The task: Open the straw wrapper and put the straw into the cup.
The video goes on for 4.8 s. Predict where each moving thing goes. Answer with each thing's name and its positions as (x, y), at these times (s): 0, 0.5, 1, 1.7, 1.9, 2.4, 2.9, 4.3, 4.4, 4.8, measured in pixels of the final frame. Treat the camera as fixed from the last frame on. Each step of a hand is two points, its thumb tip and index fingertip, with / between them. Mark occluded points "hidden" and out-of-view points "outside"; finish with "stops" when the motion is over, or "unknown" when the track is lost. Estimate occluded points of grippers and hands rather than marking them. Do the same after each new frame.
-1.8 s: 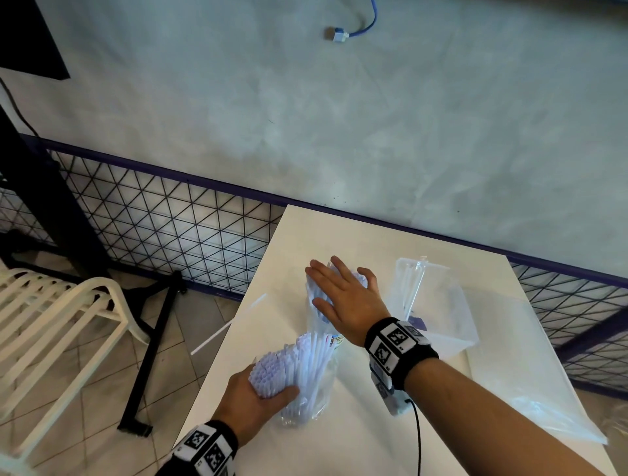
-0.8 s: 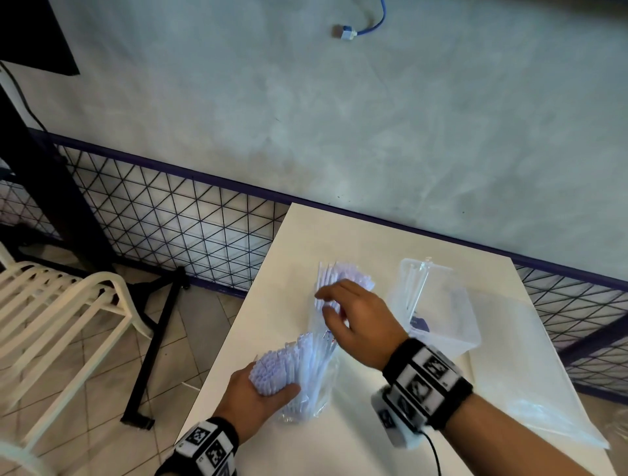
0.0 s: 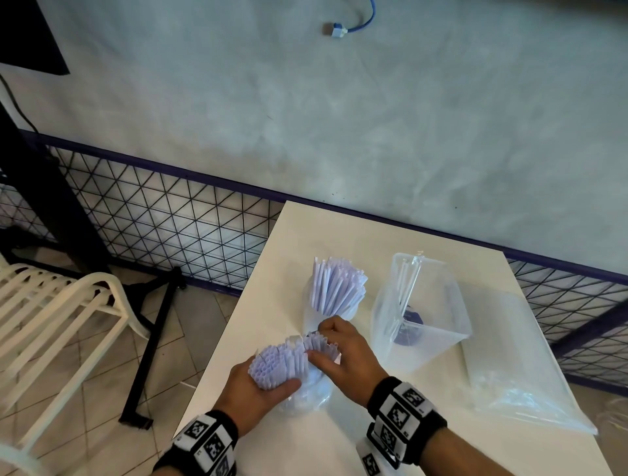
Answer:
clear plastic straw wrapper: (308, 397) (309, 396) (310, 391) (310, 388) (309, 387) (308, 387) (310, 388) (305, 411) stops
handful of purple straws: hidden (327, 337) (350, 275) hidden hidden hidden hidden hidden hidden hidden
left hand: (300, 389)/(284, 364) (298, 390)/(285, 368) (298, 388)/(285, 371) (298, 387)/(284, 368) (297, 387)/(284, 366) (301, 385)/(284, 363) (295, 385)/(283, 367) (295, 389)/(287, 377) (297, 389)/(287, 379) (293, 390)/(284, 384)
right hand: (308, 351)/(315, 351) (309, 337)/(316, 330) (347, 264)/(351, 267) (325, 276)/(346, 234) (313, 303)/(325, 259) (320, 271)/(313, 250) (320, 289)/(310, 285) (304, 378)/(321, 348) (306, 385)/(322, 354) (304, 360)/(321, 353)

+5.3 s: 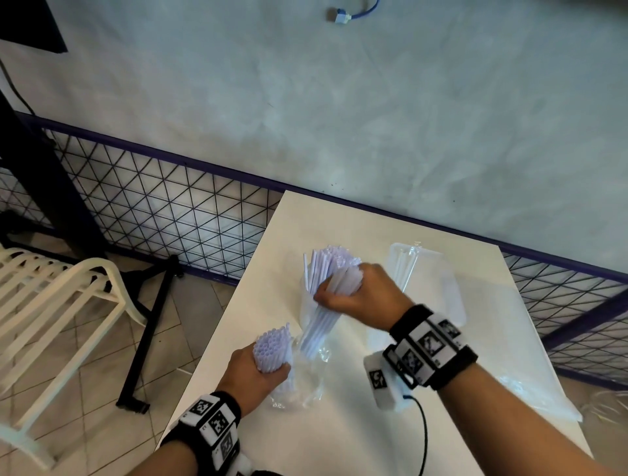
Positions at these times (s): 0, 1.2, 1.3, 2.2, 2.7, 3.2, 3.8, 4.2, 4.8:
handful of purple straws: hidden hidden hidden hidden hidden hidden (312, 344) (340, 279) (332, 271)
left hand: (289, 368)/(279, 357) (289, 369)/(280, 360) (290, 370)/(281, 358) (293, 372)/(282, 358) (293, 367)/(288, 359) (297, 364)/(294, 352) (297, 362)/(290, 360) (292, 364)/(285, 367) (293, 362)/(285, 365)
right hand: (318, 296)/(326, 298) (297, 286)/(308, 238) (296, 279)/(306, 231) (291, 358)/(283, 309) (292, 352)/(306, 350) (294, 352)/(301, 346) (291, 355)/(302, 352) (330, 263)/(341, 261) (314, 277)/(328, 263)

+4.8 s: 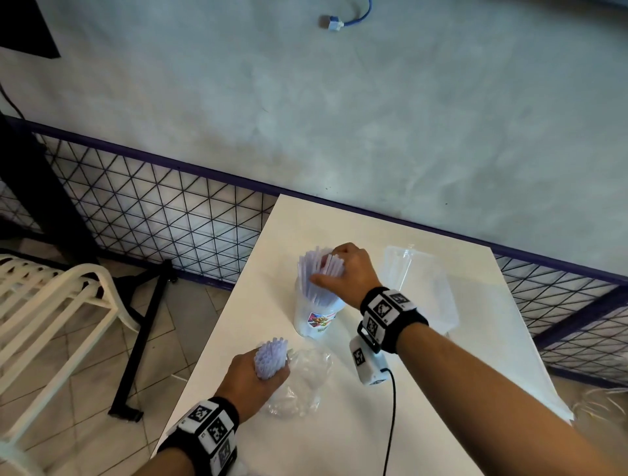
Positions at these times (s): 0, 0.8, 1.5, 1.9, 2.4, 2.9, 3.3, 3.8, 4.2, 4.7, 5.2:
handful of purple straws: hidden hidden hidden hidden hidden (291, 340) (297, 345) (335, 250) (328, 268) hidden hidden
left hand: (289, 366)/(281, 369) (290, 365)/(282, 367) (288, 366)/(284, 363) (291, 369)/(284, 348) (286, 367)/(286, 354) (289, 365)/(286, 354) (290, 367)/(290, 357) (287, 359)/(283, 363) (284, 357)/(282, 360) (292, 356)/(288, 358) (285, 363)/(281, 362)
right hand: (310, 281)/(323, 266) (296, 279)/(284, 245) (306, 265)/(295, 245) (292, 364)/(278, 323) (275, 356)/(280, 347) (286, 351)/(287, 347) (281, 360)/(287, 349) (330, 242)/(338, 236) (318, 275)/(323, 264) (309, 280)/(302, 249) (298, 292)/(292, 261)

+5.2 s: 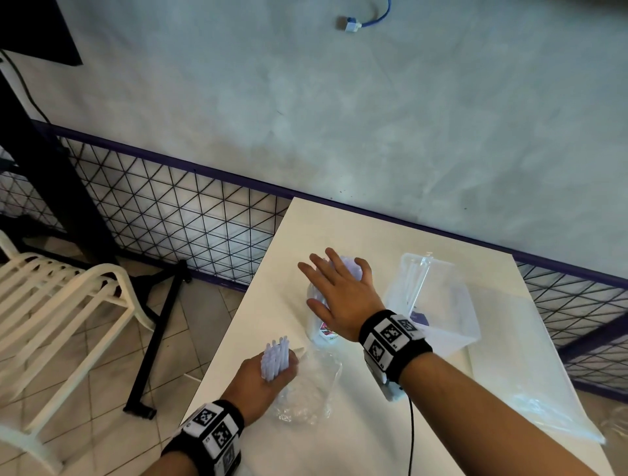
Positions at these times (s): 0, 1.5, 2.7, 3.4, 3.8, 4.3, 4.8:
clear plastic straw wrapper: (309, 389) (306, 408) (305, 389) (309, 386) (307, 387) (306, 388) (299, 416)
bundle of purple straws: (275, 359) (270, 373) (270, 365) stops
handful of purple straws: hidden (308, 350) (356, 245) hidden hidden hidden hidden
left hand: (297, 372)/(293, 371) (296, 373)/(284, 382) (287, 369)/(295, 368) (292, 368)/(297, 370) (289, 367)/(290, 370) (289, 369)/(285, 377) (289, 367)/(290, 380)
right hand: (311, 299)/(305, 267) (292, 362)/(306, 352) (346, 235)/(362, 243) (315, 270)/(324, 230) (337, 269)/(331, 254) (320, 305)/(324, 269) (270, 367)/(259, 332)

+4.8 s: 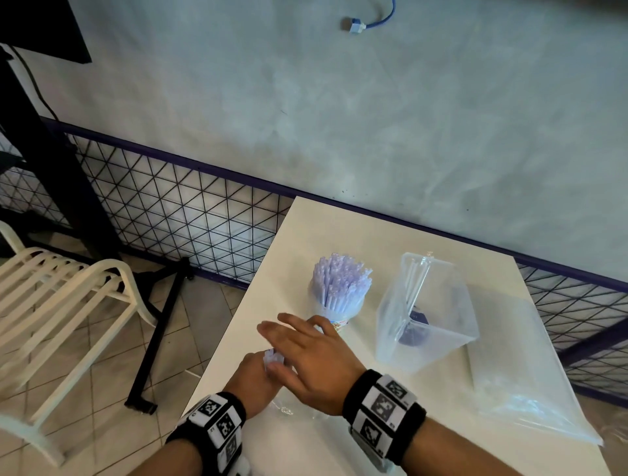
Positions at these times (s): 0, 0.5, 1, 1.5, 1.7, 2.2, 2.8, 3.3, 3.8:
clear plastic straw wrapper: (297, 408) (303, 403) (308, 390) (317, 379) (320, 373) (313, 359) stops
bundle of purple straws: (273, 358) (283, 355) (296, 339) (355, 253) (345, 265) (334, 277) hidden hidden hidden
left hand: (289, 362)/(289, 375) (297, 376)/(300, 350) (297, 397)/(291, 347) (291, 396)/(295, 359) (291, 381)/(296, 355) (277, 411)/(272, 327) unknown
right hand: (270, 360)/(260, 327) (268, 367)/(268, 356) (281, 350)/(299, 342) (345, 244)/(360, 243) (334, 263)/(353, 262) (320, 297)/(328, 251) unknown

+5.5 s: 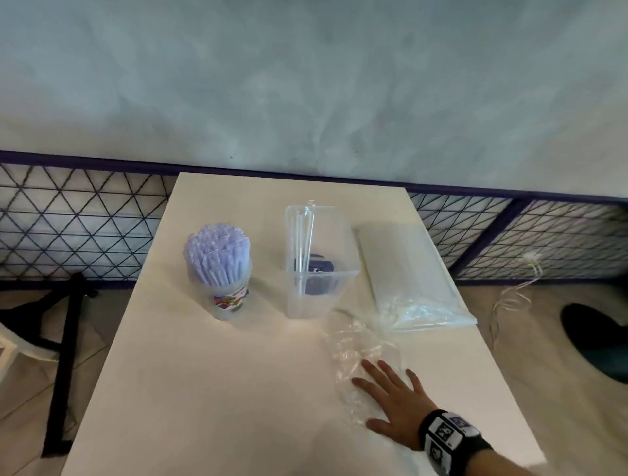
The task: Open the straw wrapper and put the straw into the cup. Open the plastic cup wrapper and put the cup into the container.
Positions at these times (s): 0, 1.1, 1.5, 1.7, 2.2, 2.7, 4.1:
clear plastic pack of translucent straws: (410, 275) (410, 275) hidden hidden hidden (473, 276) (309, 334)

